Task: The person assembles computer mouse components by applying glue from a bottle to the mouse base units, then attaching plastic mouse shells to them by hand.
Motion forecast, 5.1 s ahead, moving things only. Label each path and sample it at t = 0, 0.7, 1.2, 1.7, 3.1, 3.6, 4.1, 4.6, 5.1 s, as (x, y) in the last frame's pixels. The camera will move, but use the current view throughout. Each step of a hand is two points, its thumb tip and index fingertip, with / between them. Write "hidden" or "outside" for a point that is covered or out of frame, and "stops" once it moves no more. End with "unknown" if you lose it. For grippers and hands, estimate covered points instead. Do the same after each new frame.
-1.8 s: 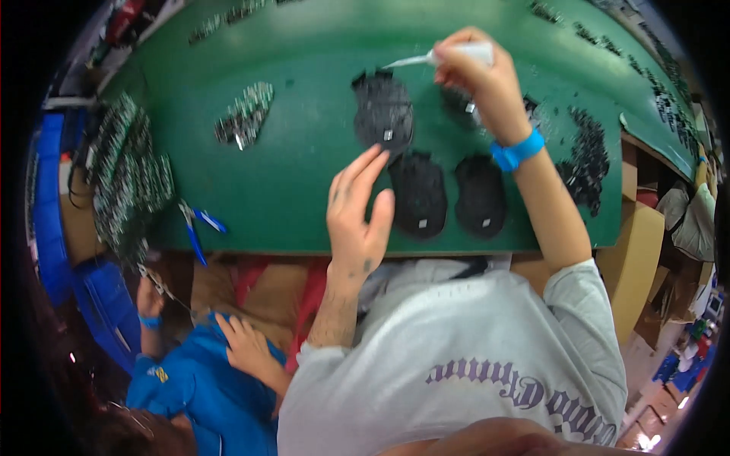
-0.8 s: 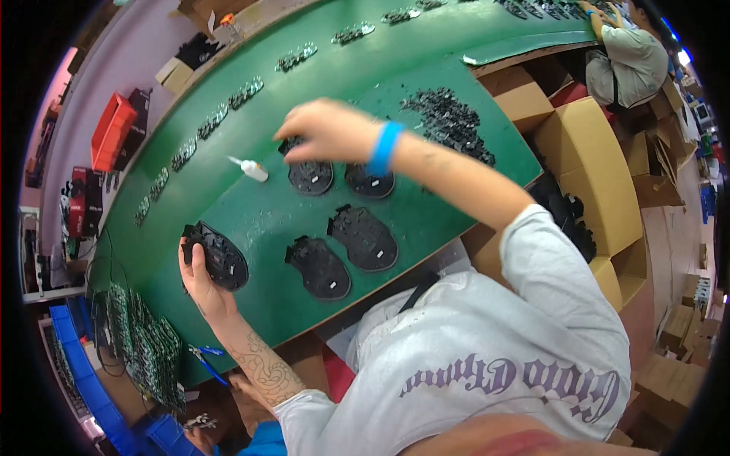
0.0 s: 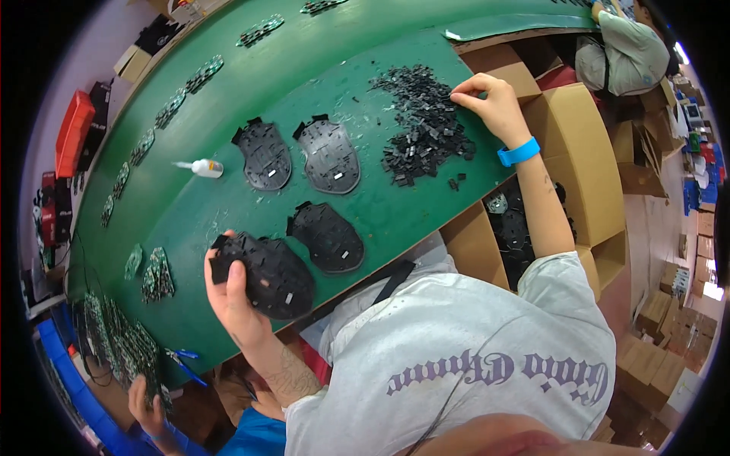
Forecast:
black mouse base: (268, 276) (320, 199) (365, 204) (492, 1) outside stops
black mouse base: (263, 155) (263, 155) (263, 155) (263, 155) (260, 223) (301, 247) (340, 212) (344, 208) (371, 177)
left hand: (234, 266)/(221, 239) (318, 199)/(275, 169) (356, 205)/(323, 166) (264, 266)/(227, 245) (229, 225)/(209, 196) (283, 254)/(257, 222) (328, 221)/(314, 199) (341, 221)/(325, 198) (349, 220)/(319, 171)
right hand: (456, 95)/(459, 93) (363, 163)/(359, 153) (377, 188)/(361, 180) outside (427, 105)/(433, 102) (432, 105)/(433, 97) (379, 195)/(376, 184) (373, 192)/(374, 186) (394, 155)/(383, 135)

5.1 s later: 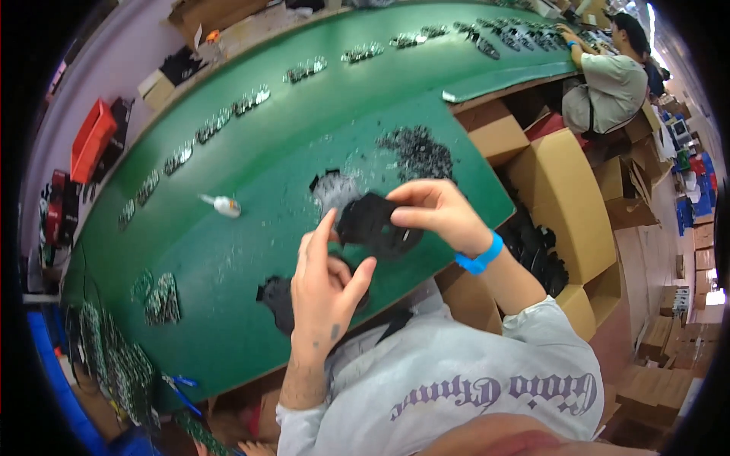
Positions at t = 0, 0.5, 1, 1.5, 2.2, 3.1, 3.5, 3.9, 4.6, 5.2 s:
black mouse base: (379, 226) (463, 57) stops
black mouse base: (277, 302) (277, 302) (277, 302) (277, 302) (277, 302) (277, 302) (277, 302) (285, 305) (304, 271) (359, 224)
black mouse base: (345, 285) (345, 285) (345, 285) (321, 293) (313, 290) (428, 66) (448, 56) (441, 58) stops
left hand: (359, 263)/(335, 217) (278, 316)/(269, 297) (326, 277)/(310, 247) (311, 291)/(283, 274) (316, 277)/(287, 262) (277, 299)/(256, 273) (278, 295)/(253, 274) (276, 292)/(253, 280) (314, 241)/(290, 217) (362, 210)/(341, 164)
right hand: (400, 207)/(391, 188) (469, 54)/(476, 54) (433, 139)/(430, 137) (412, 183)/(410, 176) (393, 213)/(390, 206) (427, 78)/(427, 71) (453, 50)/(465, 47) (402, 196)/(401, 188) (375, 230)/(373, 220) (392, 204)/(375, 189)

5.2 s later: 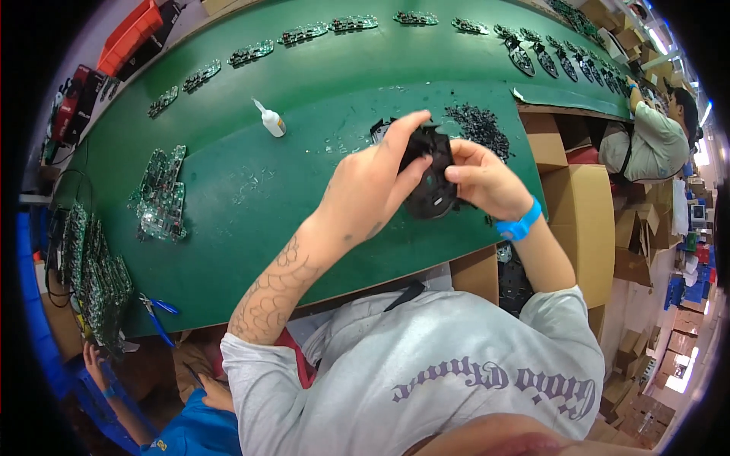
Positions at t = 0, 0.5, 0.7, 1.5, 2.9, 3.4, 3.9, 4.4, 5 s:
black mouse base: (382, 131) (382, 131) (382, 131) (388, 140) (387, 126) (446, 38) (464, 45) stops
black mouse base: (429, 173) (487, 47) (481, 49) (488, 45) (488, 45) (488, 45) (499, 44) hidden hidden
left hand: (422, 163)/(417, 111) (387, 133)/(378, 113) (385, 135)/(378, 114) (372, 126)/(358, 108) (382, 126)/(370, 95) (361, 115)/(352, 86) (358, 127)/(358, 98) (351, 117)/(351, 93) (336, 117)/(338, 94)
right hand: (448, 167)/(433, 148) (492, 41)/(492, 41) (489, 43)/(493, 46) (453, 181)/(446, 173) (413, 113)/(403, 109) (449, 38)/(460, 39) (483, 54)/(511, 39) (588, 147)/(595, 139) (502, 207)/(509, 224)

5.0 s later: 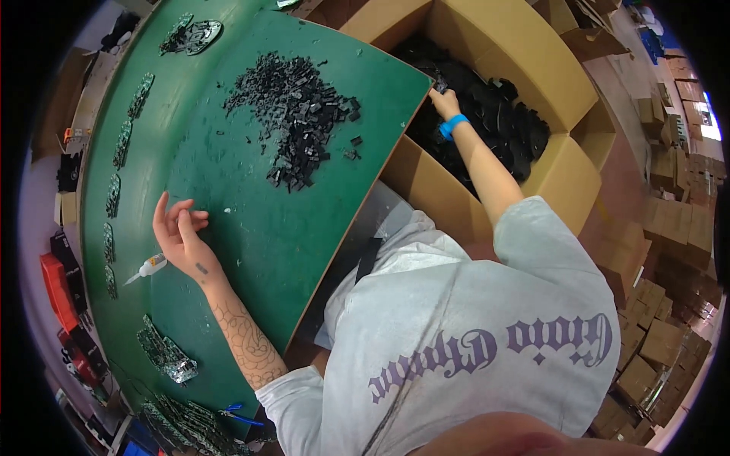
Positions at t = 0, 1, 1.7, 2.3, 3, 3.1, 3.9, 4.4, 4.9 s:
black mouse base: hidden (422, 93) (232, 335) stops
black mouse base: hidden (429, 89) (221, 283) (240, 285) (231, 298) stops
black mouse base: hidden (443, 82) (244, 243) (237, 239) (245, 247) stops
left hand: (179, 214)/(166, 197) (289, 292)/(235, 246) (231, 324)/(200, 326) (283, 301)/(267, 287) (311, 286)/(302, 272) (307, 328)/(303, 309) outside (313, 275)/(290, 261) (310, 257)/(275, 241)
right hand: (415, 87)/(440, 93) (419, 122)/(434, 67) (248, 244)/(225, 233) (241, 242)/(228, 260) (243, 90)/(243, 82) (238, 93)/(237, 87) (277, 215)/(271, 211) (273, 223)/(266, 221) (247, 172)/(246, 159)

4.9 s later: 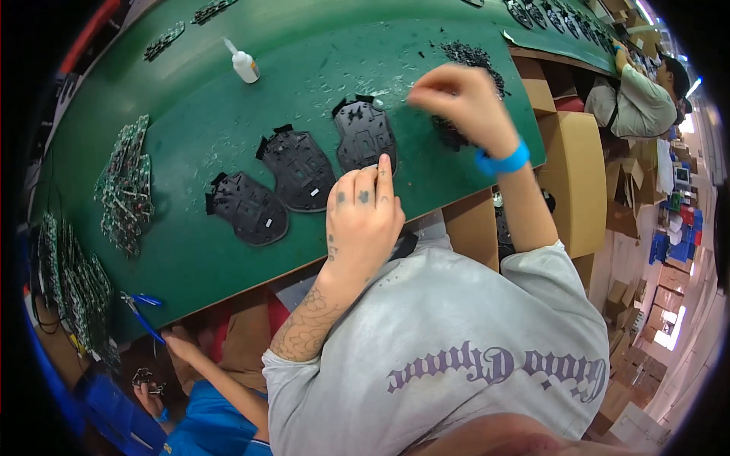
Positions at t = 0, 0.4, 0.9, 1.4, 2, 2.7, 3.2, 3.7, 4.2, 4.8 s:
black mouse base: (365, 135) (367, 132) (344, 143) stops
left hand: (389, 199)/(386, 160) (393, 196)/(387, 159) (360, 225)/(347, 190) (360, 223)/(346, 187) (356, 221)/(343, 187) (346, 208)/(333, 176) (311, 240)/(301, 213) (314, 238)/(300, 207) stops
right hand: (423, 95)/(425, 88) (465, 64)/(462, 59) (391, 125)/(382, 118) (344, 166)/(338, 159) (331, 167)/(328, 156) (452, 62)/(456, 59) (307, 163)/(294, 159) (293, 189)/(285, 184) (290, 188)/(284, 182) (265, 60)/(267, 14)

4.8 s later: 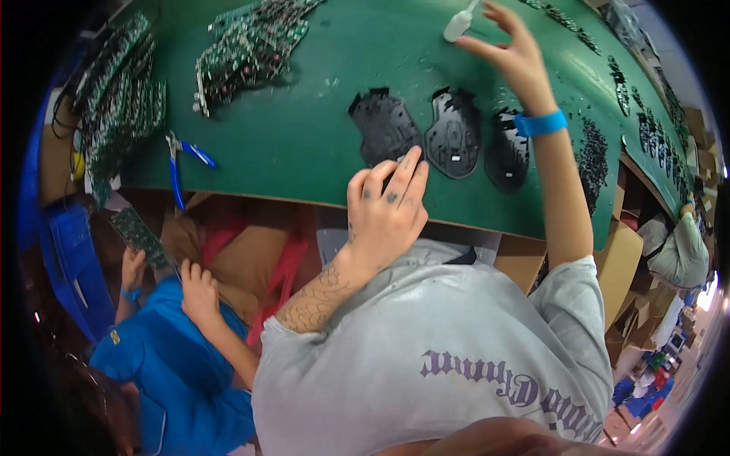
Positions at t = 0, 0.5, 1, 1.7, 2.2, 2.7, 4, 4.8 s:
white glue bottle: (459, 25) (576, 95) (574, 194) (564, 191) (547, 179) (522, 156) (468, 136) (476, 126)
left hand: (410, 199)/(423, 166) (388, 197)/(403, 175) (345, 168)/(361, 152) (348, 171)/(363, 159) (349, 173)/(364, 160) (355, 173)/(370, 162) (369, 187)/(383, 180) (366, 186)/(380, 175)
right hand: (466, 35)/(488, 3) (555, 95)/(563, 74) (584, 177)/(568, 180) (559, 166)/(554, 188) (531, 157)/(531, 174) (493, 133)/(505, 156) (436, 118)/(452, 137) (454, 105)/(456, 118)

